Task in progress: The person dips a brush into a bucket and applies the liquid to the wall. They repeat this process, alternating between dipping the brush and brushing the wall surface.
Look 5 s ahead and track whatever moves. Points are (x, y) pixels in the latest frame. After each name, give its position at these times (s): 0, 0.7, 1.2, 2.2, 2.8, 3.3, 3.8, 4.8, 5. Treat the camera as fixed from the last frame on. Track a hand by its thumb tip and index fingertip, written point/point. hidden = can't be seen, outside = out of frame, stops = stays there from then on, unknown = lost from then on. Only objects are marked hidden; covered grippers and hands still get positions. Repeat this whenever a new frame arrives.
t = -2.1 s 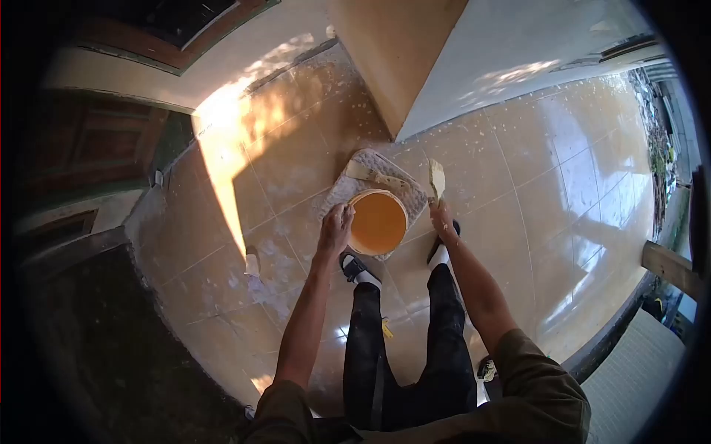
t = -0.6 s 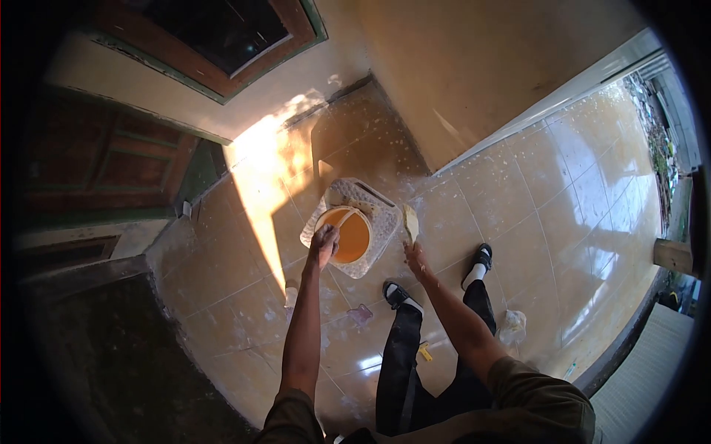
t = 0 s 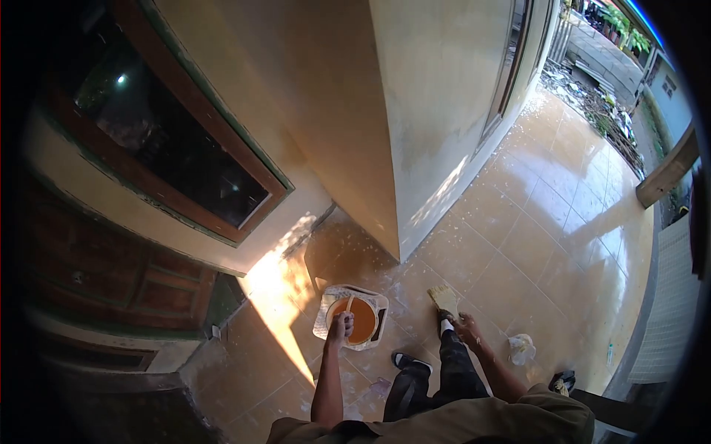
bucket of orange paint: (353, 320) (477, 255) (484, 242) (475, 241) (463, 244) (469, 240) (461, 238) (457, 223) (452, 223)
wide paintbrush: (447, 302) (505, 236) (481, 218) (467, 219) (491, 239) (493, 234) (490, 233) (487, 222) (484, 221)
left hand: (348, 311)/(348, 320) (457, 240)/(466, 239) (478, 212)/(486, 214) (468, 209)/(475, 212) (460, 218)/(464, 224) (460, 218)/(465, 220) (454, 216)/(460, 216) (441, 198)/(451, 201) (441, 203)/(446, 199)
right hand: (451, 316)/(461, 313) (539, 244)/(531, 237) (492, 233)/(496, 231) (482, 227)/(484, 224) (518, 259)/(513, 247) (519, 253)/(514, 248) (517, 257)/(512, 248) (515, 246)/(507, 235) (513, 245)/(506, 232)

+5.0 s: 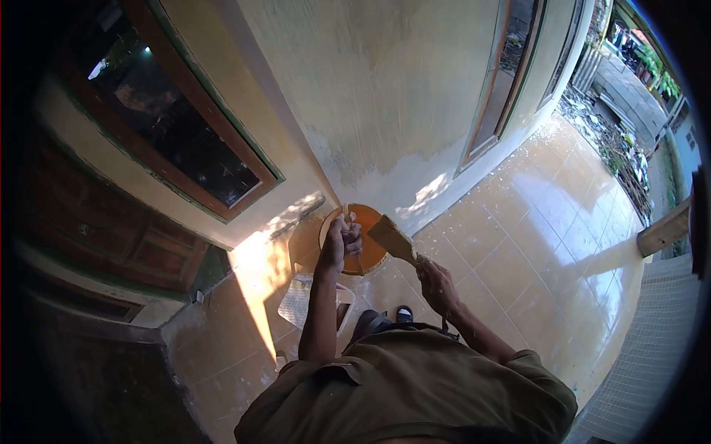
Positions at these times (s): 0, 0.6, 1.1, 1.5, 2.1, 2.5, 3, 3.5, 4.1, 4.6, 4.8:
bucket of orange paint: (354, 240) (327, 234) (316, 223) (317, 220) (306, 223) (301, 233) (296, 234) (298, 238) (296, 241) stops
wide paintbrush: (397, 243) (372, 240) (360, 230) (365, 224) (345, 169) (343, 155) (361, 206) (325, 118) (344, 184) (338, 157) (314, 100)
left hand: (347, 220)/(354, 218) (319, 219)/(326, 217) (310, 205)/(317, 205) (305, 206)/(312, 203) (290, 210)/(297, 206) (286, 218)/(291, 215) (279, 219)/(286, 216) (277, 222)/(283, 219) stops
right hand: (423, 271)/(418, 258) (394, 267)/(392, 258) (383, 257)/(379, 246) (387, 248)/(384, 238) (363, 198)/(362, 189) (361, 193)/(358, 170) (371, 224)/(371, 224) (348, 150)/(342, 135) (359, 215)/(357, 209) (356, 179)/(353, 175) (346, 135)/(336, 117)

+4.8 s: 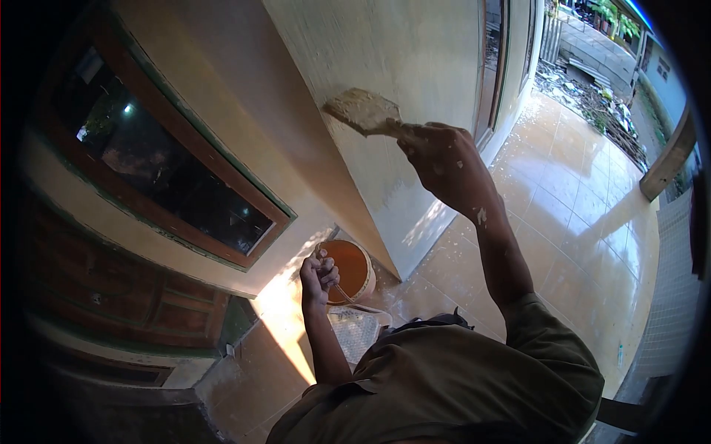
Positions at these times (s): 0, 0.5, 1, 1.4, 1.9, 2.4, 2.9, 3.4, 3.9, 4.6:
bucket of orange paint: (344, 272) (344, 272) (341, 273) (342, 272) (337, 277) (336, 275) (340, 277) (336, 281) stops
wide paintbrush: (370, 115) (358, 123) (398, 213) (376, 191) (386, 215) (376, 169) (397, 244) (368, 164) (375, 212) (361, 100)
left hand: (319, 260)/(324, 255) (318, 262)/(323, 257) (317, 263)/(322, 259) (316, 264)/(321, 260) (313, 268)/(318, 263) (312, 269)/(317, 264) (316, 269)/(320, 264) (313, 271)/(317, 266) stops
right hand: (410, 146)/(396, 129) (387, 167)/(377, 149) (418, 241)/(417, 229) (398, 222)/(398, 207) (407, 231)/(409, 231) (400, 209)/(401, 189) (412, 257)/(413, 256) (401, 191)/(397, 184) (395, 241)/(392, 227) (405, 145)/(397, 123)

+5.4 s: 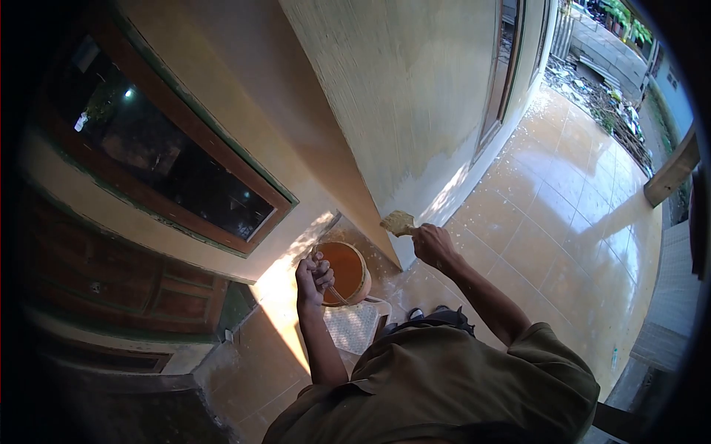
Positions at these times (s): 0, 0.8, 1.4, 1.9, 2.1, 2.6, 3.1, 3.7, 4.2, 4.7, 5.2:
bucket of orange paint: (339, 273) (353, 271) (366, 288) (386, 297) (389, 301) (392, 311) (386, 306) (380, 305) (366, 291) (364, 285) (363, 276)
wide paintbrush: (400, 224) (335, 6) (412, 212) hidden outside (417, 214) (417, 215) (418, 216) (407, 122) (419, 228) (400, 247)
left hand: (315, 262)/(320, 257) (326, 262)/(330, 257) (339, 282)/(343, 276) (355, 292)/(358, 285) (360, 296)/(364, 290) (365, 308)/(369, 303) (358, 301)/(362, 296) (354, 299)/(358, 294) (342, 287)/(345, 280) (339, 275)/(344, 269) (346, 267)/(352, 262)
right hand: (418, 238)/(417, 238) (368, 62)/(355, 24) (431, 239)/(423, 224) unknown

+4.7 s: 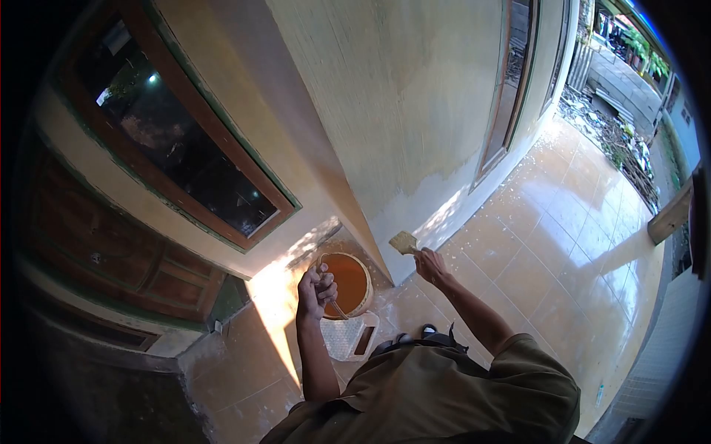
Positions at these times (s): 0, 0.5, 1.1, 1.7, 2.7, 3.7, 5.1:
bucket of orange paint: (340, 285) (339, 277) (340, 273) (351, 267) (416, 236) (417, 238) (386, 250)
wide paintbrush: (405, 243) (374, 254) (382, 258) (389, 262) (444, 226) (446, 226) (452, 38)
left hand: (319, 273)/(324, 269) (324, 266)/(331, 262) (333, 256)/(340, 253) (347, 253)/(353, 251) (403, 220)/(410, 216) (405, 219)/(409, 218) (356, 236)/(362, 228)
right hand: (416, 257)/(414, 252) (404, 261)/(399, 252) (357, 270)/(361, 269) (420, 277)/(414, 265) (480, 243)/(469, 232) (478, 235)/(470, 222) (477, 77)/(469, 51)

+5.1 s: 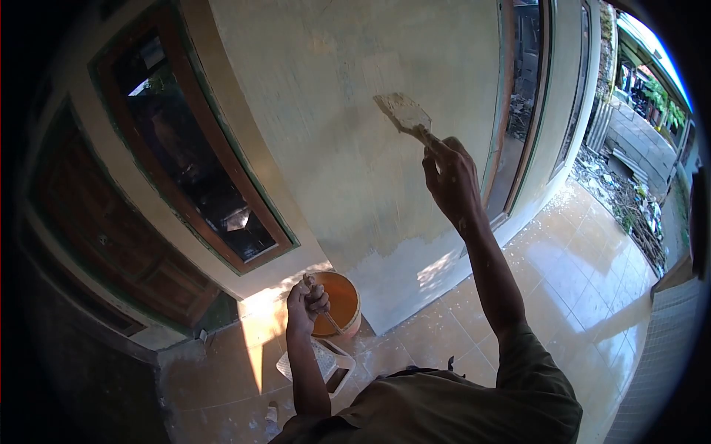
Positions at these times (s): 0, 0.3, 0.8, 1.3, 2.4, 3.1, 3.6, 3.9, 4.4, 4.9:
bucket of orange paint: (331, 305) (334, 304) (332, 314) (328, 311) (330, 319) (345, 312) (351, 312) stops
wide paintbrush: (408, 117) (368, 83) (387, 65) (352, 27) (383, 157) (396, 63) (410, 178) (395, 85) (392, 156) (417, 164)
left hand: (308, 288)/(314, 282) (311, 291)/(315, 287) (311, 295)/(318, 291) (305, 297)/(311, 294) (311, 301)/(316, 299) (323, 299)/(327, 295) (333, 297)/(337, 293) stops
right hand: (430, 157)/(424, 129) (389, 125)/(384, 100) (415, 98)/(416, 84) (377, 58)/(376, 52) (403, 182)/(401, 175) (418, 95)/(412, 82) (431, 185)/(432, 189) (421, 92)/(421, 83) (414, 189)/(408, 170) (435, 170)/(435, 168)

